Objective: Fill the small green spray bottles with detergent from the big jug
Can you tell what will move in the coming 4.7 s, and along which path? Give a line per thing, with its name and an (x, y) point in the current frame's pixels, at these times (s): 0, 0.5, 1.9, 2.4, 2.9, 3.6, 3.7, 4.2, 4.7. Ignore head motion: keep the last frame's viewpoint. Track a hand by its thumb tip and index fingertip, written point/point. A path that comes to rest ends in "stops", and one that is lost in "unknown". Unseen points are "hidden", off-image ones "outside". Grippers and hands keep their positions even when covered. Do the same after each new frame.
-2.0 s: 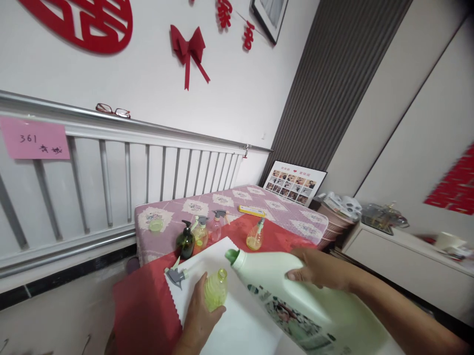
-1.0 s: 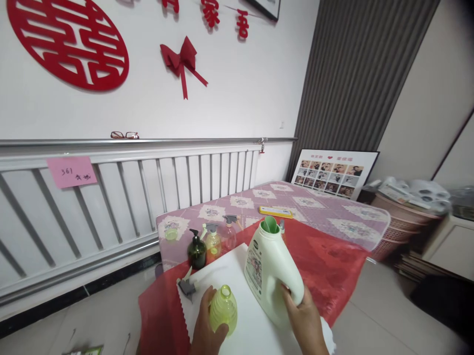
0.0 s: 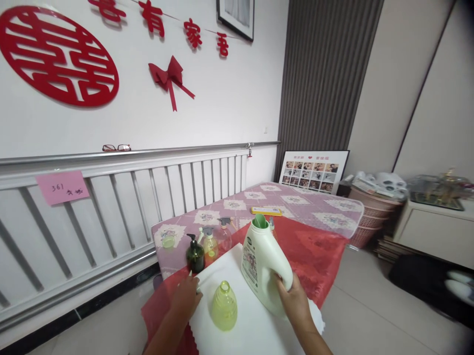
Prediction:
gray trigger spray head with tube: (194, 285) (173, 282) hidden hidden (293, 277) (242, 259) (238, 264) (233, 274) (230, 277)
left hand: (198, 294)/(201, 285) (181, 280)/(180, 273) unknown

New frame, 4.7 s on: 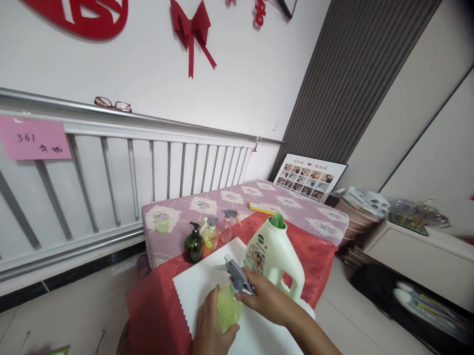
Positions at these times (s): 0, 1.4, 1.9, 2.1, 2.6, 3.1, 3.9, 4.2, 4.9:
small ribbed yellow-green bottle: (228, 308) hidden (219, 312) (217, 314) (219, 311) (223, 310) (224, 309) stops
gray trigger spray head with tube: (238, 276) (234, 280) (234, 281) (237, 285) (237, 285) (239, 287) stops
right hand: (239, 295)/(232, 286) (226, 297)/(232, 282) (227, 292)/(226, 283) (225, 291)/(225, 279) (232, 292)/(226, 281) (234, 301)/(235, 276) (231, 298)/(232, 290) (227, 295)/(234, 292) (226, 299)/(237, 294)

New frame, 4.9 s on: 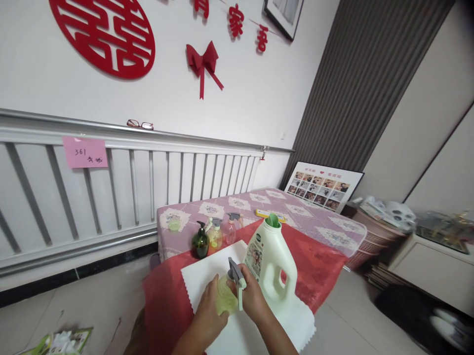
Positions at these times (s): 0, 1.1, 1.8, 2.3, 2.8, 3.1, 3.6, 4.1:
left hand: (223, 310)/(216, 275) (231, 280)/(233, 276) (233, 279)/(231, 274) (225, 280)/(223, 275) (237, 282)/(229, 276) (237, 281)/(234, 274) (237, 283)/(234, 271) (237, 287)/(240, 275)
right hand: (223, 280)/(233, 279) (230, 286)/(228, 273) (234, 282)/(227, 273) (231, 284)/(231, 280) (230, 282)/(232, 280) (232, 285)/(235, 281) (227, 291)/(231, 280) (228, 295)/(233, 280)

